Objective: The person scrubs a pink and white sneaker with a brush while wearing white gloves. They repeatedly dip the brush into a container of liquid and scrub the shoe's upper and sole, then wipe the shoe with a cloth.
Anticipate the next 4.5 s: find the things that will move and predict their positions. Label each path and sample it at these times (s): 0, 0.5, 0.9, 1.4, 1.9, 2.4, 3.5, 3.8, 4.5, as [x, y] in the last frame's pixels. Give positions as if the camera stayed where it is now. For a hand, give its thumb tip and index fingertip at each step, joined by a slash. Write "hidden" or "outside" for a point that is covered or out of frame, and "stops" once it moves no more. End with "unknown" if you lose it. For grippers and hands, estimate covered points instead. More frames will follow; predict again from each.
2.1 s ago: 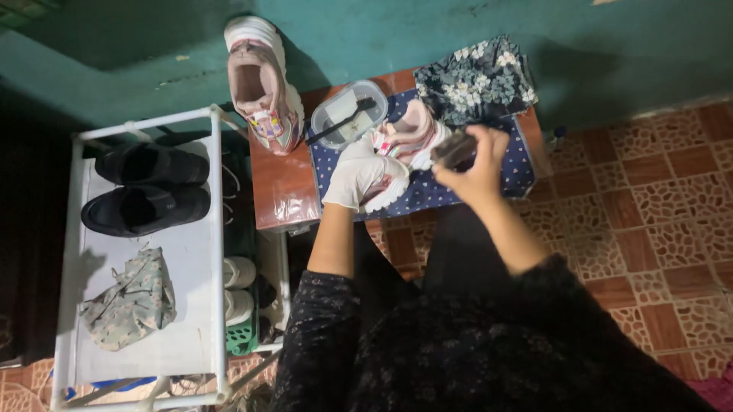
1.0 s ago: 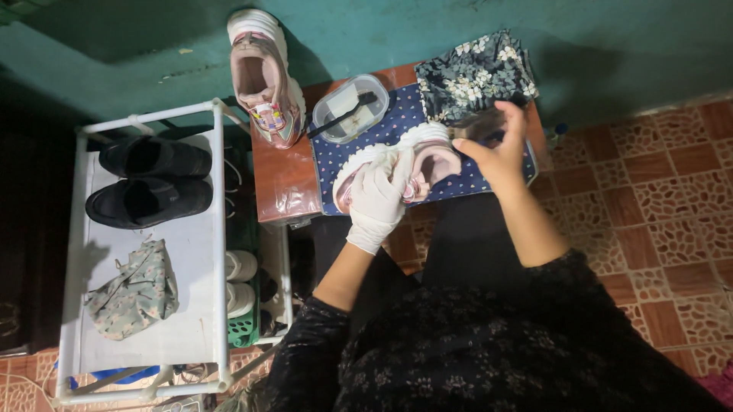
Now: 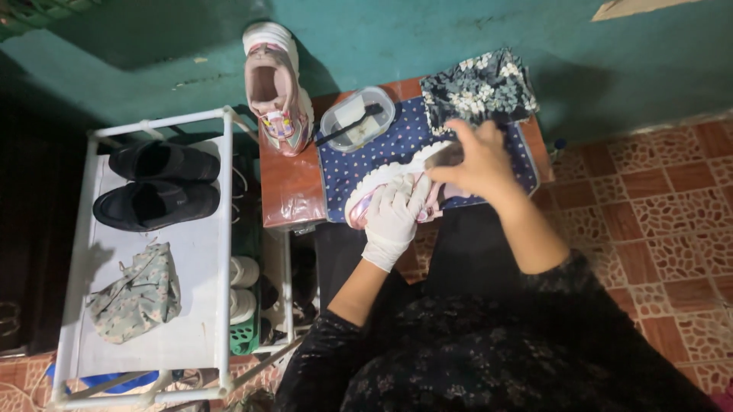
dark block scrub brush: [447, 156] [464, 143] [452, 155] [449, 150] [458, 131] [466, 137] [450, 153] [459, 145] [462, 146]
right hand: [425, 178]/[446, 128] [446, 158]/[470, 117] [434, 176]/[453, 124] [429, 172]/[451, 124] [433, 146]/[457, 111] [443, 154]/[470, 114] [439, 177]/[448, 127] [444, 167]/[456, 123] [445, 170]/[466, 121]

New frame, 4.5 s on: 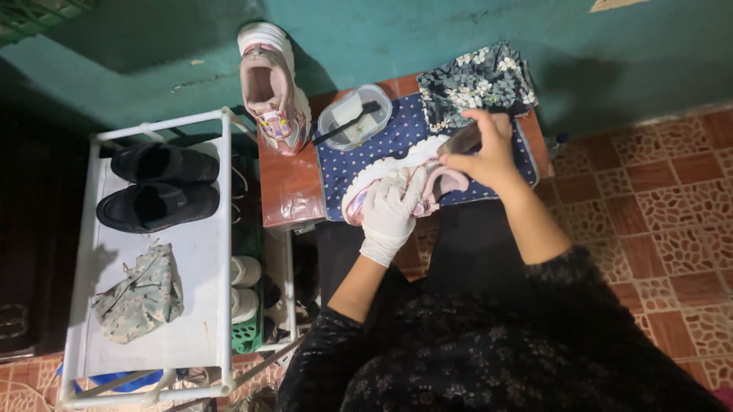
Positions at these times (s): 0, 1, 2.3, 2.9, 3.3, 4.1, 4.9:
dark block scrub brush: [460, 141] [468, 149] [476, 146] [467, 143] [478, 135] [471, 148] [474, 138]
right hand: [443, 166]/[464, 115] [452, 169]/[465, 127] [459, 163]/[480, 122] [453, 165]/[472, 112] [459, 157]/[482, 109] [456, 175]/[464, 123] [457, 162]/[476, 115]

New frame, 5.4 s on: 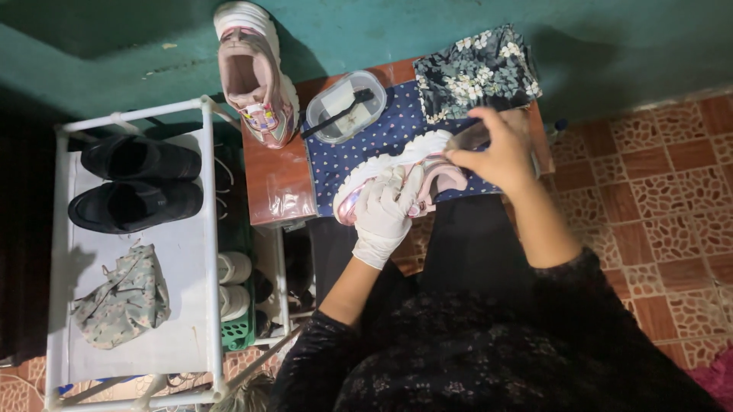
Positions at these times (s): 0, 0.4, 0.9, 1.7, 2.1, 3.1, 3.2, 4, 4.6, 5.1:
dark block scrub brush: [470, 136] [481, 130] [473, 131] [439, 143] [417, 142] [404, 153] [418, 138] [398, 158] [392, 169] [431, 130]
left hand: [411, 195]/[421, 170] [408, 193]/[421, 169] [414, 199]/[421, 168] [413, 195]/[423, 172] [413, 192]/[423, 178] [390, 224]/[355, 164] stops
right hand: [451, 164]/[470, 112] [462, 154]/[488, 101] [454, 150]/[480, 104] [423, 167]/[434, 113] [406, 167]/[411, 114] [392, 177]/[397, 121] [404, 158]/[412, 102] [383, 186]/[388, 130] [376, 193]/[379, 133] [410, 153]/[433, 99]

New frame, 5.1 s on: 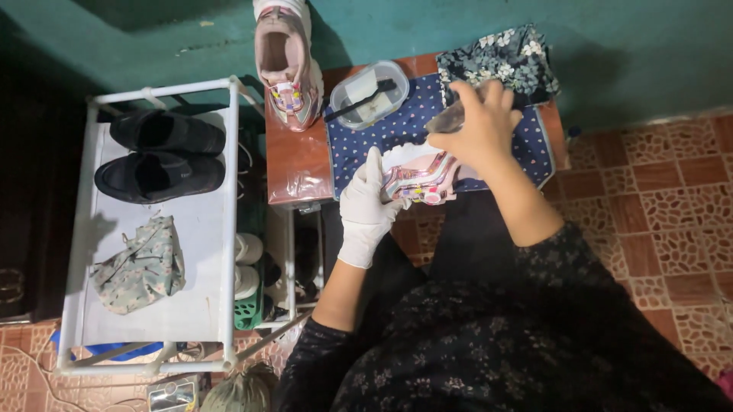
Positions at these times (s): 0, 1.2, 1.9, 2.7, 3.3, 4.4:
pink and white sneaker: [417, 172] [418, 161] [423, 159] [406, 154] [406, 142] [392, 137]
dark block scrub brush: [450, 118] [493, 122] [498, 104] [500, 128] [495, 129] [486, 129]
left hand: [402, 207]/[372, 149] [407, 200]/[366, 139] [404, 199]/[393, 145] [402, 189]/[394, 129] [410, 171]/[389, 128] [385, 137]/[363, 132]
right hand: [429, 139]/[454, 88] [476, 138]/[500, 96] [477, 116]/[505, 77] [477, 140]/[520, 113] [470, 146]/[512, 116] [467, 144]/[510, 112]

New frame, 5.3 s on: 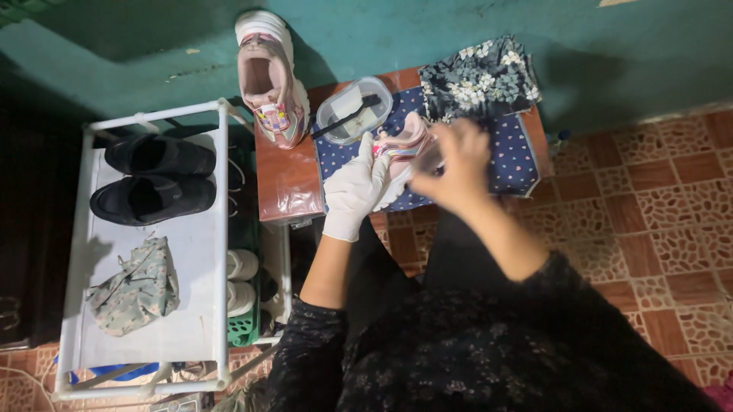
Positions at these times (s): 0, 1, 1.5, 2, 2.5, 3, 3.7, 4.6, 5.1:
pink and white sneaker: [392, 160] [390, 158] [390, 158] [390, 158] [394, 157] [395, 158] [395, 158] [393, 163] [404, 169]
dark block scrub brush: [429, 159] [407, 172] [413, 151] [414, 157] [440, 147] [444, 137] [446, 142] [406, 177] [453, 139]
left hand: [383, 159]/[367, 137] [378, 156]/[368, 138] [379, 155]/[367, 138] [384, 157]/[365, 138] [394, 169]/[364, 139] [399, 170]/[367, 141] [403, 194]/[364, 139] [393, 223]/[360, 132] [398, 205]/[384, 143]
right hand: [415, 175]/[430, 130] [394, 194]/[404, 145] [396, 167]/[417, 120] [399, 172]/[412, 135] [424, 168]/[441, 122] [430, 162]/[456, 109] [428, 162]/[454, 118] [397, 202]/[404, 147] [429, 160]/[467, 115]

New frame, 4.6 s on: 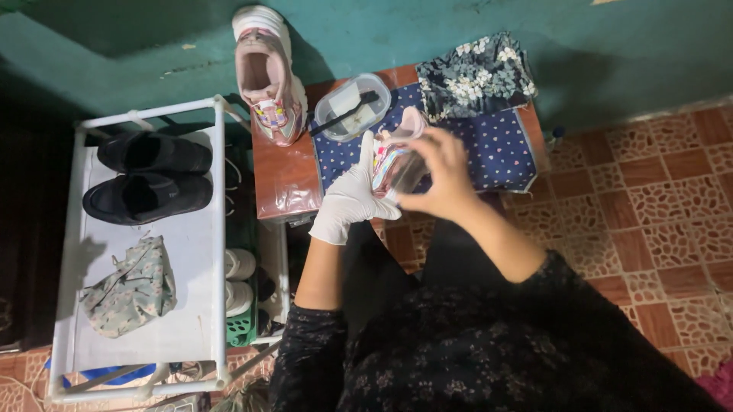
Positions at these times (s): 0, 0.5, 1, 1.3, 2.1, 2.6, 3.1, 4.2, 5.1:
pink and white sneaker: [395, 158] [406, 165] [412, 161] [413, 161] [415, 159] [399, 139] [421, 159] [409, 160] [420, 154]
dark block scrub brush: [408, 172] [455, 134] [444, 137] [448, 133] [487, 120] [500, 116] [468, 125] [421, 150] [381, 190]
left hand: [396, 218]/[362, 127] [400, 200]/[386, 138] [411, 206]/[392, 149] [411, 206]/[393, 151] [416, 197]/[394, 143] [394, 158]/[394, 130] [406, 199]/[417, 159] [395, 212]/[379, 159] [400, 202]/[382, 158]
right hand: [399, 197]/[406, 142] [431, 155]/[469, 109] [430, 158]/[451, 107] [430, 157]/[460, 105] [465, 134]/[508, 95] [479, 128]/[521, 97] [445, 145]/[479, 102] [403, 169]/[429, 120] [366, 212]/[369, 182]

